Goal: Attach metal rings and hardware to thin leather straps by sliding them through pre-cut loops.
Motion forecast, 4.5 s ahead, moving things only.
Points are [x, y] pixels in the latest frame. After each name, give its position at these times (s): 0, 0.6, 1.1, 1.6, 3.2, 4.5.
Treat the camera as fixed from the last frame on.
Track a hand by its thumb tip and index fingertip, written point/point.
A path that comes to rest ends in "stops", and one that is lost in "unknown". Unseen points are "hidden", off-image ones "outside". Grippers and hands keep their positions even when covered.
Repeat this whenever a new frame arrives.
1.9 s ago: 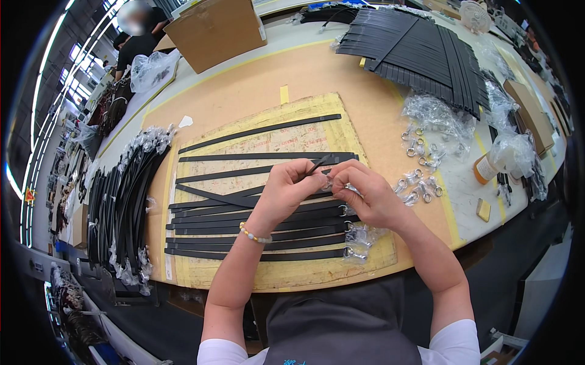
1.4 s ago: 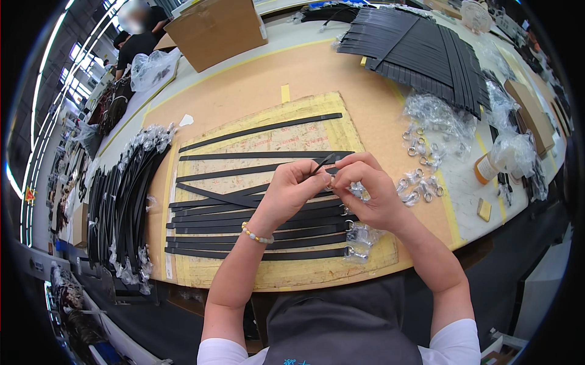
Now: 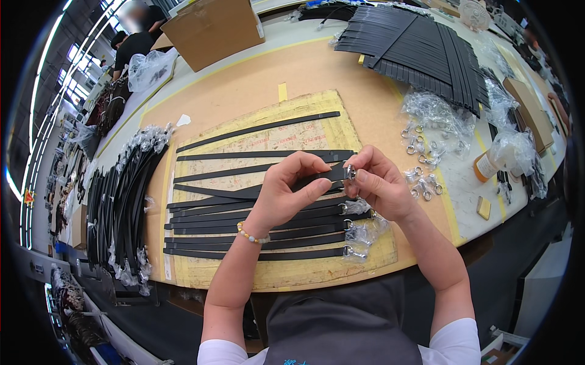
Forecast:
metal snap hook with ring: [351, 175] [346, 190] [338, 192] [344, 200] [344, 192] [342, 197]
left hand: [326, 184]/[324, 168] [333, 202]/[331, 183] [330, 198]/[330, 186] [335, 210]/[336, 200] [332, 205]/[329, 192] [329, 210]/[330, 198]
right hand: [360, 175]/[356, 167] [357, 186]/[351, 180] [356, 190]/[348, 181] [344, 203]/[340, 202] [339, 196]/[346, 199] [337, 204]/[333, 209]

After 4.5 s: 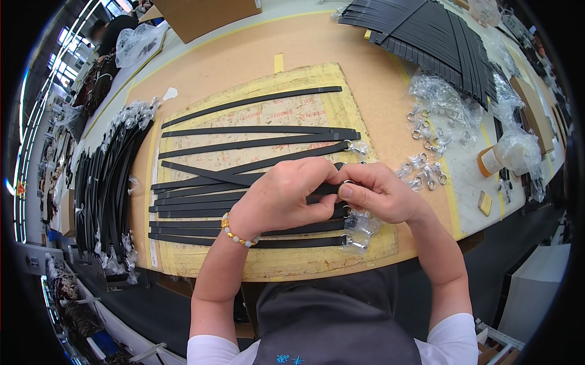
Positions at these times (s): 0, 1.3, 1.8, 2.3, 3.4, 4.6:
black leather strap: [245, 180] [256, 177] [258, 173] [239, 185] [239, 185] hidden
black leather strap: [256, 142] [256, 142] [256, 142] [256, 142] [244, 161] [251, 170]
metal snap hook with ring: [349, 184] [355, 183] [373, 173] [373, 173] [373, 173] hidden
metal snap hook with ring: hidden hidden hidden [416, 133] [360, 140] [343, 161]
left hand: [330, 196]/[332, 183] [318, 196]/[330, 180] [330, 169]/[330, 160] [314, 156]/[313, 153] [316, 151]/[316, 134] [333, 170]/[332, 152]
right hand: [341, 190]/[335, 195] [335, 186]/[347, 195] [406, 116]/[400, 113] [420, 134]/[416, 128] [372, 131]/[361, 123] [358, 157]/[345, 143]

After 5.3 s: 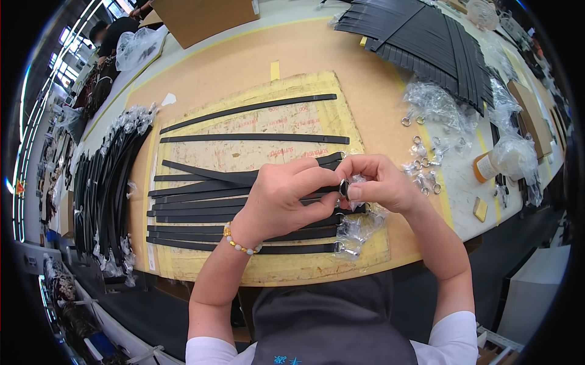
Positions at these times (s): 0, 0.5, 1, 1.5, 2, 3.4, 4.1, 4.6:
black leather strap: [253, 137] [253, 137] [253, 137] [253, 137] [253, 137] [253, 137] [243, 171] [248, 179]
metal snap hook with ring: [347, 186] [346, 181] [346, 180] [348, 183] [346, 186] [355, 166] hidden hidden
metal snap hook with ring: hidden hidden hidden hidden hidden [386, 124] [357, 151] [341, 175]
left hand: [328, 193]/[333, 182] [329, 194]/[327, 176] [327, 194]/[326, 176] [330, 196]/[328, 179] [325, 198]/[326, 184] [319, 154]/[317, 143] [323, 161]/[320, 147] [328, 186]/[325, 169]
right hand: [345, 190]/[339, 182] [338, 185]/[341, 187] [336, 185]/[342, 188] [335, 187]/[339, 189] [333, 192]/[338, 199] [390, 128]/[392, 123] [365, 148]/[351, 152] [353, 169]/[343, 164]

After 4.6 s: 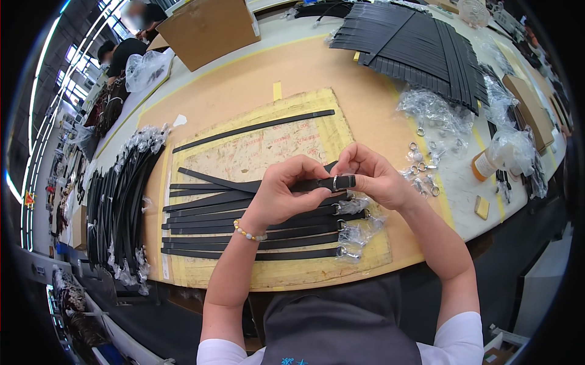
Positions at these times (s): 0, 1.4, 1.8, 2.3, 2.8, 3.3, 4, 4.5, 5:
black leather strap: [253, 187] [254, 195] [254, 195] [255, 194] [244, 195] [241, 191] [250, 192] [269, 189] hidden
black leather strap: [253, 127] [253, 127] [253, 127] [253, 127] [253, 127] [253, 127] [253, 127] [254, 133] [241, 175]
metal snap hook with ring: [337, 182] [345, 186] [345, 186] [347, 188] [357, 190] [359, 186] [353, 186] [353, 186] hidden
metal snap hook with ring: hidden hidden hidden hidden hidden hidden hidden [381, 148] [369, 131]
left hand: [326, 193]/[323, 178] [328, 200]/[324, 185] [328, 201]/[325, 188] [330, 200]/[326, 187] [332, 203]/[335, 192] [334, 203]/[327, 192] [329, 192]/[322, 181] [311, 130]/[304, 125] [301, 161]/[302, 146]
right hand: [347, 176]/[339, 173] [336, 190]/[338, 192] [336, 191]/[339, 193] [333, 191]/[337, 195] [337, 196]/[343, 201] [335, 192]/[353, 201] [392, 195]/[389, 178] [381, 155]/[384, 148] [372, 133]/[366, 123]

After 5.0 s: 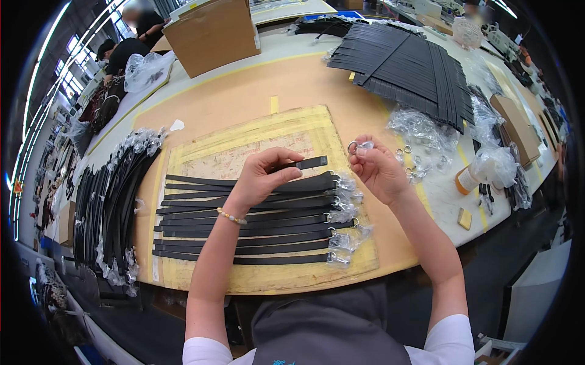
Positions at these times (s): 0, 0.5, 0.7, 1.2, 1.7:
black leather strap: [238, 182] [241, 190] [242, 195] [244, 199] [243, 200]
metal snap hook with ring: [360, 147] [339, 171] [335, 179] [319, 191] [329, 199]
left hand: [297, 172]/[298, 158] [303, 186]/[301, 174] [306, 193]/[304, 180] [310, 199]/[309, 187] [313, 207]/[316, 197]
right hand: [362, 148]/[357, 139] [343, 168]/[335, 161] [341, 174]/[332, 167] [335, 186]/[326, 180] [326, 204]/[321, 198]

